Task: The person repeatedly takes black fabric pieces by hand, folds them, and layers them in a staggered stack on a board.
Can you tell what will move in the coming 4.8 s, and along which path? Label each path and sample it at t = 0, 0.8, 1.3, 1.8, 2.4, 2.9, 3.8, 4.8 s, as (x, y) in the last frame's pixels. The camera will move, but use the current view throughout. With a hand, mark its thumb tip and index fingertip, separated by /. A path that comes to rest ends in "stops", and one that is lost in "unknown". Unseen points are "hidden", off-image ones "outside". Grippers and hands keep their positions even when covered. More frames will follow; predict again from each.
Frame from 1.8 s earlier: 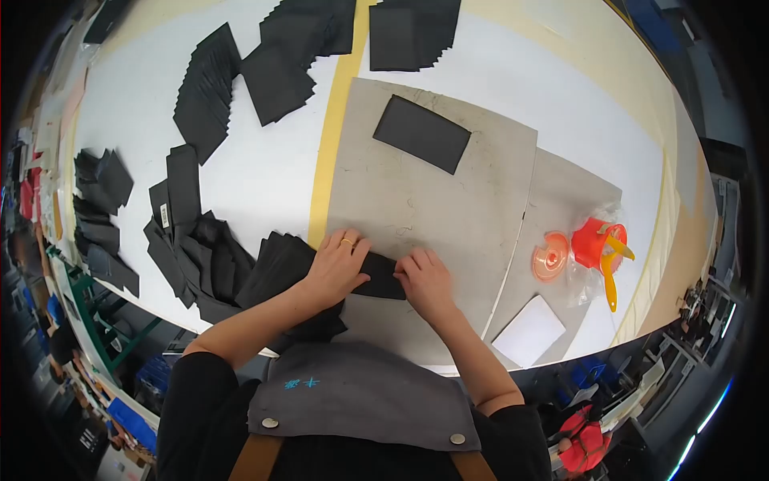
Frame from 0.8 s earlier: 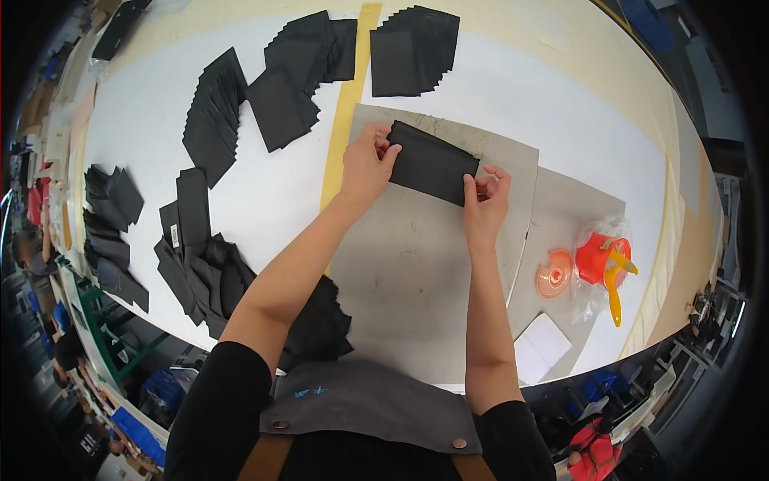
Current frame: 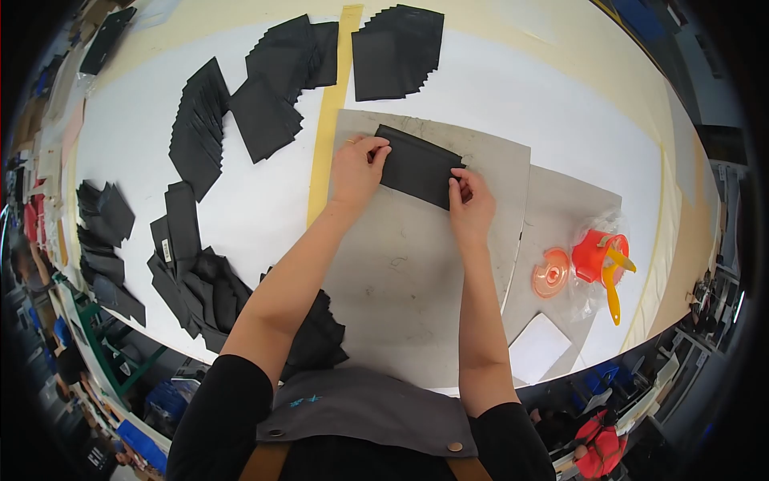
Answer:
left hand: (386, 149)/(384, 143) (386, 148)/(384, 143) (382, 149)/(382, 144) (396, 200)/(381, 160) (398, 202)/(381, 159) (398, 203)/(380, 159) (400, 206)/(382, 163) (363, 352)/(362, 351)
right hand: (453, 181)/(454, 173) (452, 180)/(454, 173) (416, 177)/(421, 145) (408, 181)/(415, 147) (459, 167)/(465, 163) (460, 167)/(465, 160) (414, 189)/(417, 158) (423, 340)/(382, 325)

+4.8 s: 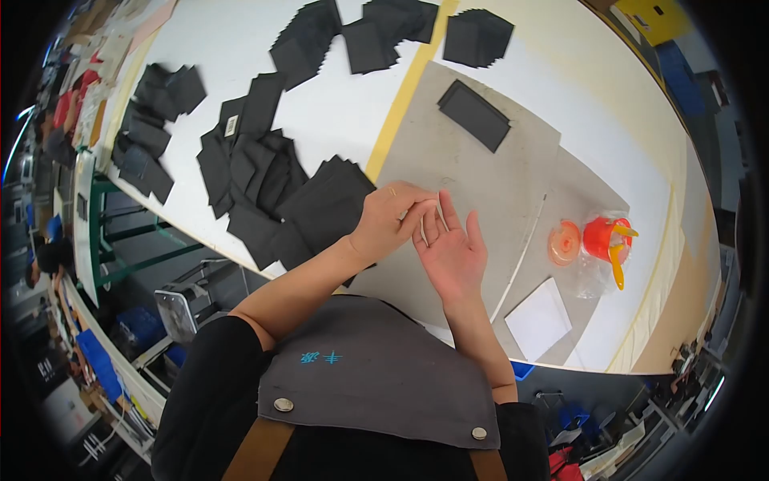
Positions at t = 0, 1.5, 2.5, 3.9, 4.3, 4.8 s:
black fabric piece: (334, 202) (472, 138) (482, 124) (475, 123) stops
bunch of black fabric pieces: (327, 214) (327, 214) (327, 214) (327, 214) (341, 210) (347, 202)
left hand: (427, 203)/(430, 197) (448, 113)/(444, 109) (457, 105)/(458, 101) (341, 160)/(328, 152) (350, 194)/(341, 162) (350, 184)/(332, 176)
right hand: (476, 213)/(443, 193) (493, 155)/(499, 150) (503, 141)/(505, 136) (399, 189)/(400, 174) (366, 199)/(365, 168) (368, 213)/(379, 181)

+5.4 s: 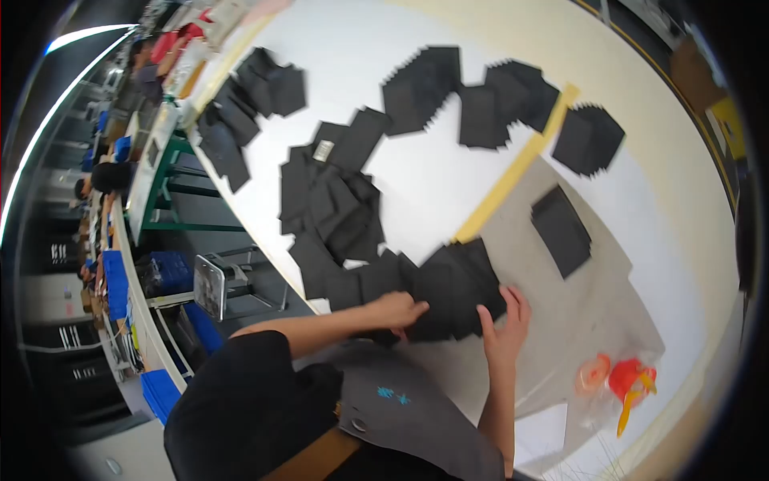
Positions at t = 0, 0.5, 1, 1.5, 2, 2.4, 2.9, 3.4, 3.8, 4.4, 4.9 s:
black fabric piece: hidden (518, 274) (564, 246) (561, 249) (561, 249) (562, 249) (562, 249) (560, 243) (560, 243) (560, 243) hidden
black fabric piece: hidden hidden hidden hidden hidden hidden hidden (470, 290) (455, 289) (524, 276) (564, 255)
left hand: (431, 303)/(402, 328) (508, 259)/(506, 255) (551, 223)/(555, 218) (549, 223)/(553, 216) (547, 224)/(551, 217) (549, 224)/(553, 217) (549, 225)/(551, 218) (525, 212)/(518, 202) (438, 278)/(434, 239) (506, 249)/(496, 250) (553, 226)/(556, 219)
right hand: (484, 308)/(505, 288) (532, 299)/(532, 298) (577, 264)/(582, 263) (576, 265)/(581, 263) (577, 265)/(581, 262) (577, 264)/(580, 263) (577, 265)/(580, 263) (560, 272)/(564, 268) (473, 307)/(482, 299) (545, 290)/(546, 290) (578, 272)/(583, 271)

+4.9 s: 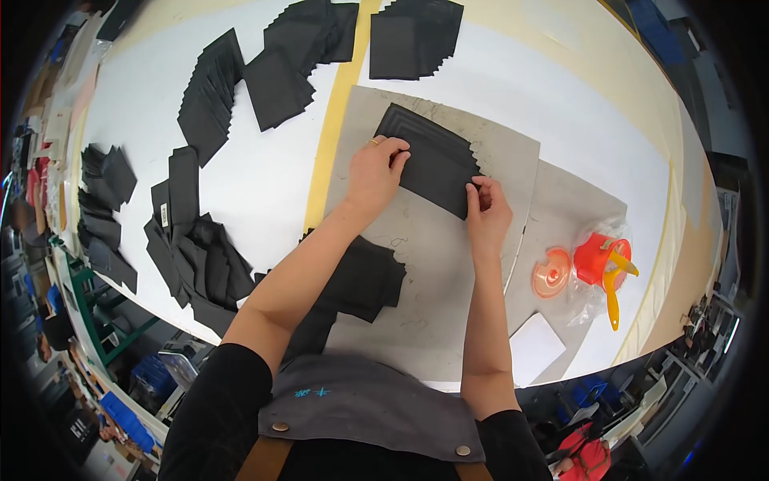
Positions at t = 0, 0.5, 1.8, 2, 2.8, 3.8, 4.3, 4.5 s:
black fabric piece: hidden hidden (339, 272) (344, 271) (370, 276) (437, 187) stops
left hand: (407, 154)/(406, 145) (402, 156)/(403, 149) (316, 262)/(303, 236) (318, 263)/(314, 242) (369, 293)/(367, 271) (405, 166)/(406, 161) stops
right hand: (469, 186)/(475, 182) (467, 187)/(473, 181) (366, 278)/(369, 259) (369, 275)/(374, 267) (390, 283)/(391, 266) (470, 202)/(476, 186) (469, 204)/(471, 190) (468, 204)/(471, 190)

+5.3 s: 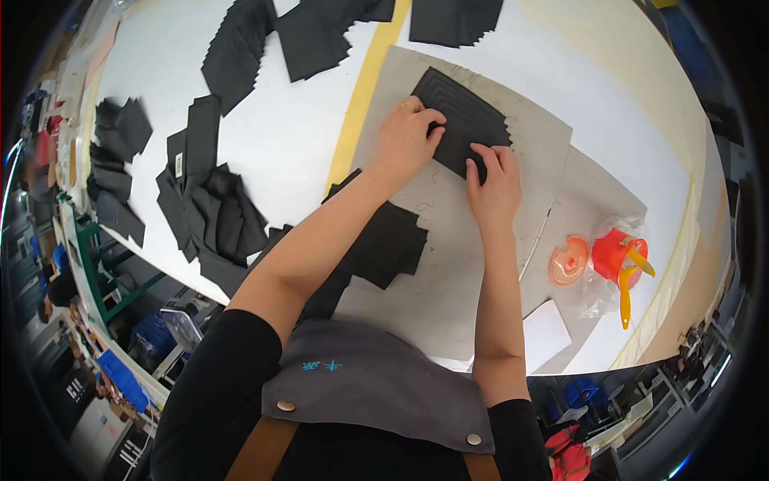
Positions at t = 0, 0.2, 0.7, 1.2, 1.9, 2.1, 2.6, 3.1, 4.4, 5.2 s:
black fabric piece: hidden hidden (364, 228) (385, 242) (435, 207) (453, 184) (472, 164) (471, 168) (468, 161) (468, 161)
black fabric piece: hidden hidden hidden hidden hidden (378, 242) (378, 242) (378, 242) (378, 242) (406, 219)
left hand: (437, 129)/(438, 121) (418, 130)/(418, 121) (342, 209)/(338, 191) (374, 213)/(373, 212) (400, 201)/(396, 199) (415, 161)/(412, 158) (438, 143)/(445, 132) (438, 149)/(446, 138) (384, 154)/(381, 143) (381, 195)/(385, 184)
right hand: (475, 160)/(477, 146) (473, 158)/(475, 149) (388, 232)/(390, 214) (413, 224)/(421, 214) (463, 215)/(465, 213) (474, 201)/(485, 187) (503, 177)/(509, 167) (502, 181)/(504, 174) (456, 197)/(460, 185) (437, 227)/(441, 222)

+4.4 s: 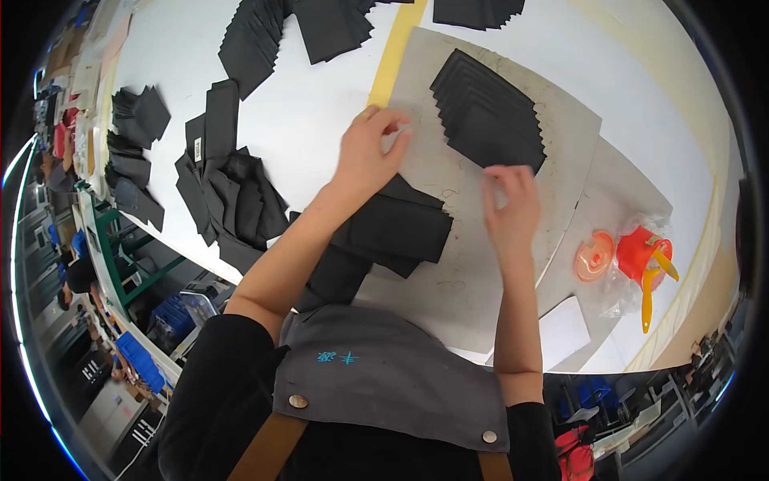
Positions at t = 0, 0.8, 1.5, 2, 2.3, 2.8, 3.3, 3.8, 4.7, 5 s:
black fabric piece: (400, 227) (430, 205) (498, 165) (498, 163) (498, 163) (494, 158) (493, 153) (500, 155) stops
black fabric piece: hidden hidden hidden hidden hidden hidden (396, 214) (383, 220) (429, 234) (489, 187)
left hand: (409, 137)/(405, 125) (405, 180)/(410, 168) (470, 131)/(475, 125) (471, 131)/(475, 122) (472, 131)/(474, 121) (471, 131)/(474, 123) (364, 182)/(354, 160) (360, 225)/(349, 190) (409, 216)/(404, 211) (457, 157)/(452, 153)
right hand: (483, 184)/(488, 172) (463, 215)/(467, 210) (535, 177)/(539, 171) (532, 177)/(537, 170) (532, 177)/(536, 169) (504, 156)/(510, 139) (494, 163)/(502, 146) (402, 246)/(405, 226) (470, 226)/(468, 219) (526, 196)/(527, 198)

